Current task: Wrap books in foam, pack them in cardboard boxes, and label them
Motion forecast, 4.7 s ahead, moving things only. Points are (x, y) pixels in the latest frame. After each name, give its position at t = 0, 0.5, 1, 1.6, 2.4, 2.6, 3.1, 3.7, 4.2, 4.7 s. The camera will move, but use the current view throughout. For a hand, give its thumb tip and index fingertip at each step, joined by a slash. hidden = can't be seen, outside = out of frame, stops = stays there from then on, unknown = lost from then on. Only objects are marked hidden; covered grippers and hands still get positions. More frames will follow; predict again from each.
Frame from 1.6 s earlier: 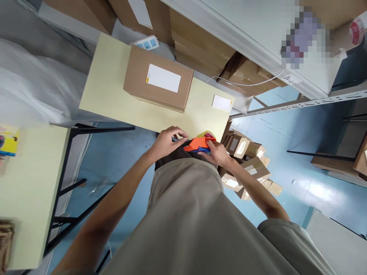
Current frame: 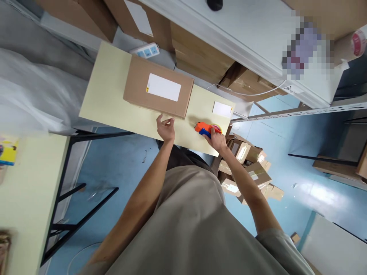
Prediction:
orange and blue tape dispenser: (207, 130) (205, 131) (195, 140) (194, 146) (208, 121) (198, 127) (165, 136) (206, 137) (183, 131) (178, 136)
brown cardboard box with white label: (159, 87) (159, 88) (169, 95) (174, 102) (175, 102) (171, 103) (159, 105) (158, 106) (156, 106) (159, 102)
left hand: (171, 117)/(166, 115) (179, 109)/(181, 116) (173, 120)/(170, 119) (173, 126)/(169, 124) (171, 125)/(166, 118) (156, 122)/(150, 106) (185, 108)/(172, 89) (182, 112)/(169, 89) (176, 124)/(173, 98) (177, 130)/(181, 123)
right hand: (203, 134)/(211, 128) (202, 136)/(209, 132) (193, 146)/(198, 140) (194, 153)/(197, 147) (208, 129)/(212, 122) (198, 135)/(201, 127) (162, 141)/(157, 140) (205, 142)/(210, 137) (185, 138)/(188, 132) (176, 146)/(177, 140)

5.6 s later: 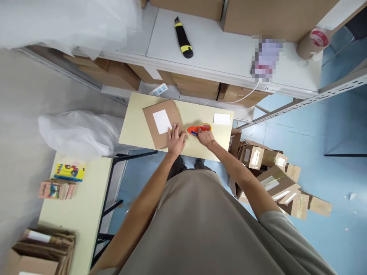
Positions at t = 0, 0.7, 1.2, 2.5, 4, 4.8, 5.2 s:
orange and blue tape dispenser: (198, 130) (201, 113) (215, 36) (216, 44) stops
brown cardboard box with white label: (164, 124) (158, 123) (157, 123) (165, 125) (171, 121) stops
left hand: (188, 142)/(188, 137) (189, 126)/(192, 126) (203, 51)/(209, 53) (176, 100)/(170, 107) (154, 124)/(152, 118) (186, 120)/(187, 118) (187, 121)/(187, 121)
right hand: (195, 136)/(198, 133) (199, 118)/(207, 117) (216, 55)/(216, 45) (192, 141)/(184, 143) (197, 128)/(197, 126) stops

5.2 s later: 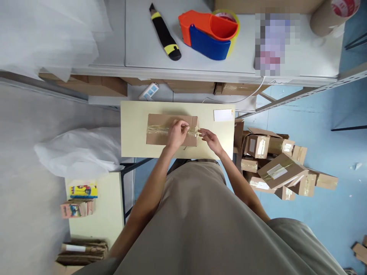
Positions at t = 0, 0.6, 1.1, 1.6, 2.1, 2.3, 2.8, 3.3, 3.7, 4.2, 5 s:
brown cardboard box with white label: (171, 129) (171, 129) (170, 131) (170, 134) (172, 131) (170, 131) (174, 124) (177, 123) (169, 127) stops
left hand: (187, 127)/(188, 127) (185, 129)/(185, 128) (184, 131)/(183, 124) (185, 134)/(182, 126) (155, 132)/(153, 129) (156, 131)/(154, 131) (157, 136)/(154, 132) (160, 139)/(158, 136) (154, 143)/(150, 132) (212, 125)/(213, 116) (216, 122)/(212, 115)
right hand: (201, 133)/(198, 130) (195, 130)/(198, 127) (188, 130)/(196, 126) (190, 132)/(195, 130) (190, 131)/(194, 136) (188, 130)/(195, 140) (192, 138)/(197, 133) (194, 139)/(199, 136) (203, 142)/(202, 138) (230, 122)/(230, 120) (230, 117)/(229, 120)

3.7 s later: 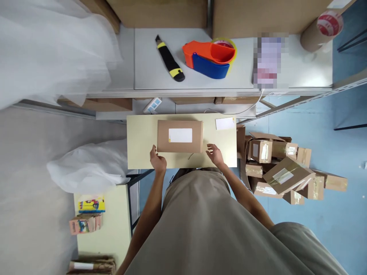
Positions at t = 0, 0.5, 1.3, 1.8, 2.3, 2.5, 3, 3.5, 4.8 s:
white shipping label: (225, 124) (225, 124) (223, 123) (225, 122) (212, 123) (211, 124) (208, 124) (204, 118) (161, 148)
left hand: (160, 155)/(156, 144) (215, 134)/(216, 125) (218, 130)/(215, 123) (217, 120)/(217, 121) (211, 118)/(210, 123) (207, 118)/(207, 123) (202, 119)/(202, 122) (200, 113)/(199, 117) (149, 168)/(151, 169)
right hand: (207, 151)/(206, 147) (233, 129)/(232, 128) (232, 124)/(231, 127) (230, 123)/(226, 124) (218, 119)/(217, 126) (216, 119)/(217, 126) (215, 117)/(216, 124) (217, 118)/(218, 124) (166, 153)/(176, 156)

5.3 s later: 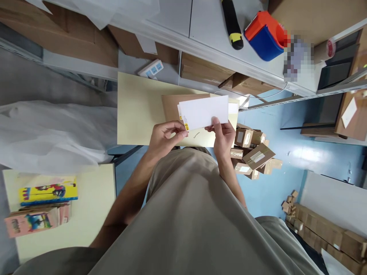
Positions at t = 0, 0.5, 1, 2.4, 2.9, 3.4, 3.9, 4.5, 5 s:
white shipping label: (204, 112) (168, 120) (166, 118) (235, 140) (254, 139) (281, 146) (277, 149) (275, 142) (242, 143)
white label backing paper: hidden hidden hidden (220, 139) (247, 140) (258, 137) (253, 131) (270, 133) hidden
left hand: (188, 131)/(186, 134) (175, 133)/(173, 135) (170, 132)/(170, 134) (207, 143)/(202, 143) (234, 143)/(231, 144) (253, 139)/(250, 139) (250, 131)/(250, 132) (269, 143)/(260, 143) (239, 146)/(233, 147)
right hand: (214, 117)/(211, 125) (183, 129)/(184, 130) (170, 129)/(170, 132) (244, 141)/(241, 144) (266, 141)/(262, 143) (287, 146)/(282, 148) (284, 150)/(278, 152) (276, 146)/(271, 149) (250, 144)/(245, 144)

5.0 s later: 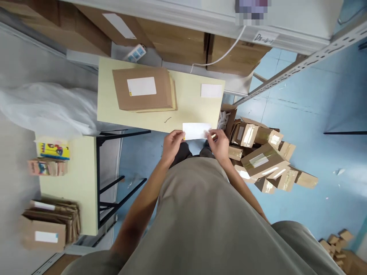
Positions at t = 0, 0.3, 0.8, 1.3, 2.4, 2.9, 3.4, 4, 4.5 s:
white shipping label: (196, 131) (168, 130) (164, 123) (167, 121) (170, 126) (133, 103) (136, 91) (143, 89) (145, 90)
left hand: (185, 132)/(184, 134) (155, 131)/(157, 134) (155, 125)/(156, 127) (158, 125)/(160, 127) (161, 128)/(160, 131) (115, 103)/(113, 108) (122, 90)/(124, 93) (130, 88)/(132, 90) (132, 88)/(133, 90)
right hand: (205, 132)/(206, 134) (179, 130)/(184, 135) (172, 122)/(172, 125) (174, 122)/(174, 124) (179, 124)/(178, 124) (144, 102)/(153, 107) (147, 88)/(153, 94) (157, 87)/(158, 90) (157, 88)/(160, 89)

